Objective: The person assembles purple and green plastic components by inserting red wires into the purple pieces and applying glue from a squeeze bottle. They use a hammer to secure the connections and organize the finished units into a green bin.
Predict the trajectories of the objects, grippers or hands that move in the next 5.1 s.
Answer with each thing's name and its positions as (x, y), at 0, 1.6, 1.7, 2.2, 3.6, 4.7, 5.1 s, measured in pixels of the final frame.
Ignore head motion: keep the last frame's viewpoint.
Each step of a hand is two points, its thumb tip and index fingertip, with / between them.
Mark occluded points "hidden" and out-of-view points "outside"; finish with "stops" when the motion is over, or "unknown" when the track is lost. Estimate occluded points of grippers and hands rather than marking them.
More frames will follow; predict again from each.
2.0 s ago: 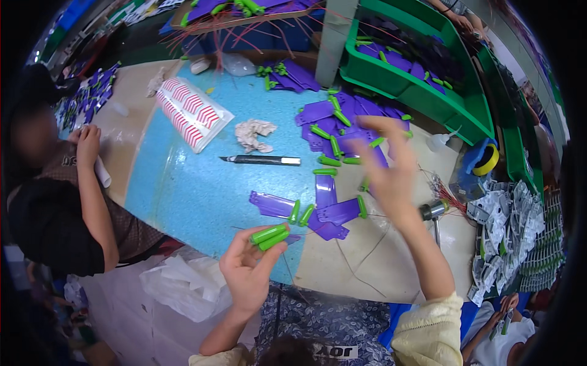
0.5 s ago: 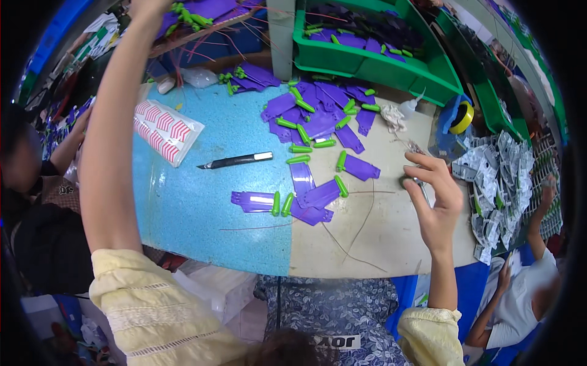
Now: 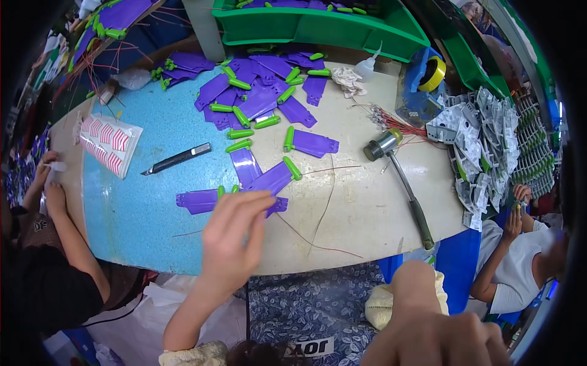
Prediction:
mallet with green handle: (400, 174) (400, 174) (400, 174) (400, 174) (400, 174) (388, 179) (357, 199)
stack of wired purple-green pieces: (311, 143) (225, 242) (234, 252) (254, 222) (304, 227) (313, 244) (306, 238)
purple piece with green tip: (274, 178) (284, 214) (262, 214) hidden hidden hidden hidden
purple piece with green tip: (245, 163) (245, 163) (245, 163) (245, 163) hidden (290, 194) (291, 191)
left hand: (256, 213)/(258, 191) (220, 218)/(227, 213) (234, 246)/(232, 231) (255, 212)/(243, 192) (325, 236)/(293, 184) (303, 246)/(307, 225) (295, 240)/(296, 221)
right hand: outside (285, 216)/(283, 199) (265, 223)/(261, 204) (279, 220)/(270, 195) (296, 251)/(290, 211) (377, 190)/(384, 192) (330, 205)/(346, 204)

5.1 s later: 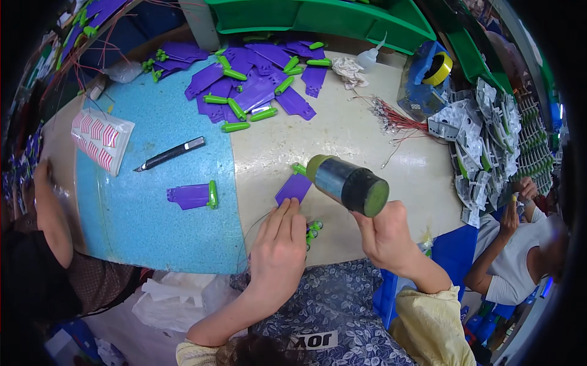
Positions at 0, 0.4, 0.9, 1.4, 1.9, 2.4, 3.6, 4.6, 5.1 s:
mallet with green handle: (362, 197) (377, 146) (387, 148) (390, 147) (393, 142) (392, 138) stops
stack of wired purple-green pieces: (307, 234) (301, 191) (177, 159) hidden hidden hidden hidden hidden hidden
purple piece with green tip: (294, 186) (309, 170) hidden hidden hidden hidden hidden hidden hidden
left hand: (297, 237)/(299, 217) (291, 204)/(292, 180) (189, 135)/(176, 119) outside (156, 7)/outside outside (212, 96)/(224, 70) (94, 5)/outside (101, 21)/(108, 7)
right hand: (336, 203)/(352, 202) (372, 155)/(381, 161) (380, 148)/(388, 145) (382, 147)/(390, 143) (386, 141)/(394, 136) outside outside outside outside

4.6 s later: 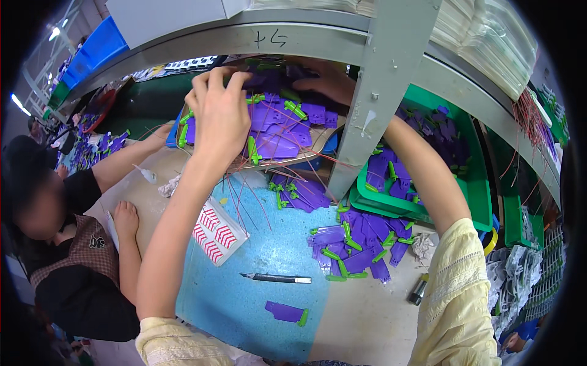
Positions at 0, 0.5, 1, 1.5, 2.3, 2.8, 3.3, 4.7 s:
glue squeeze bottle: (442, 237) (442, 237) (442, 237) (442, 237) (442, 237) (442, 237) (442, 237) (423, 365)
purple-green piece with red wire: hidden hidden hidden (297, 207) (303, 259) (353, 333) (364, 339) (375, 335)
purple piece with green tip: hidden (259, 102) (265, 73) hidden hidden hidden hidden hidden
left hand: (240, 92)/(247, 76) (249, 125)/(256, 107) (256, 58)/(257, 50) (230, 89)/(230, 69) (283, 275)/(288, 263) (354, 333)/(362, 325) (369, 337)/(370, 335) (374, 339)/(372, 330)
right hand: (294, 85)/(286, 59) (389, 106)/(381, 95) (430, 152)/(421, 140) (349, 181)/(355, 161) (312, 264)/(311, 251) (383, 339)/(384, 327) (379, 349)/(382, 343) outside/(418, 351)

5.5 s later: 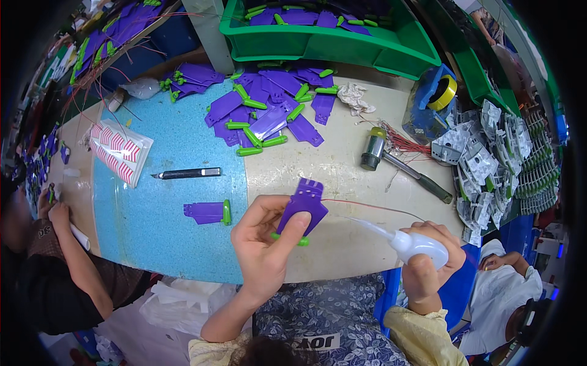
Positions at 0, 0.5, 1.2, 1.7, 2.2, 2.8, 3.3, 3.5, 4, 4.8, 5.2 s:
glue squeeze bottle: (417, 248) (397, 246) (418, 213) (392, 85) (392, 91) stops
purple-green piece with red wire: (302, 210) (304, 223) (297, 207) (278, 210) (284, 208) (304, 221) (319, 241) (320, 252) (339, 262) (341, 262) (349, 256)
left hand: (305, 216)/(298, 201) (308, 225)/(303, 216) (296, 210)/(299, 201) (276, 214)/(280, 194) (287, 215)/(283, 196) (304, 232)/(299, 217) (312, 251)/(308, 238) (293, 263)/(286, 249) (270, 283)/(266, 283) (251, 282)/(246, 274) (250, 286)/(249, 278)
right hand: (398, 257)/(406, 233) (370, 255)/(385, 234) (427, 218)/(405, 210) (386, 90)/(395, 79) (419, 127)/(431, 105) (323, 216)/(330, 166) (324, 246)/(338, 208) (326, 254)/(346, 223) (346, 264)/(370, 243) (346, 264)/(368, 248) (355, 257)/(376, 244)

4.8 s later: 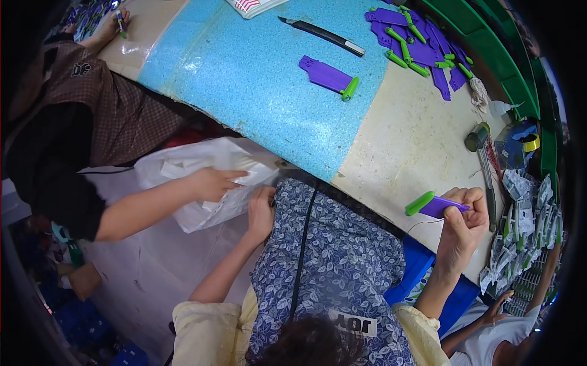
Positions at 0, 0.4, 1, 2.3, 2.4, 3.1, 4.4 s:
purple-green piece with red wire: (436, 206) (441, 206) (451, 205) hidden hidden hidden hidden
purple piece with green tip: (328, 77) (328, 77) (328, 77) (328, 77) (328, 77) (382, 114) hidden
left hand: (272, 203)/(273, 191) (272, 206)/(276, 195) (308, 208)/(307, 191) outside outside (401, 120)/(411, 110) (416, 115)/(408, 97)
right hand: (446, 208)/(466, 204) (451, 208)/(468, 207) (460, 208)/(475, 207) (400, 92)/(408, 77) (379, 89)/(387, 70) (431, 133)/(450, 101) (462, 112)/(470, 96)

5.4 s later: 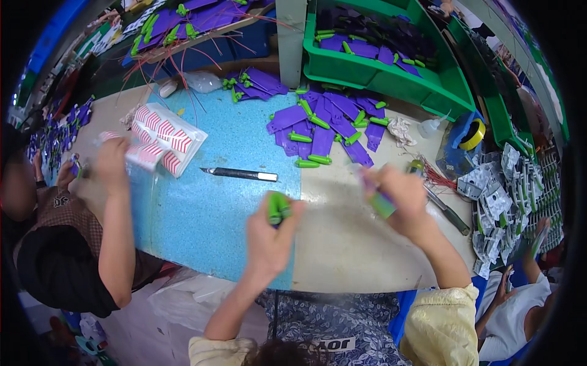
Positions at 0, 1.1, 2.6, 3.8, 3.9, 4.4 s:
bunch of purple-green pieces: (279, 210) (309, 180) (347, 168) (344, 210) (347, 203) (369, 140)
few purple-green pieces: (377, 195) (349, 192) (431, 53) (394, 216) (379, 235) (429, 192)
left hand: (290, 204)/(288, 203) (320, 164)/(327, 159) (351, 167)/(348, 146) (360, 196)/(360, 198) (377, 197)/(372, 194) (369, 155)/(368, 137)
right hand: (371, 187)/(368, 173) (325, 213)/(342, 190) (417, 51)/(422, 48) (366, 239)/(371, 205) (377, 232)/(384, 205) (406, 194)/(408, 187)

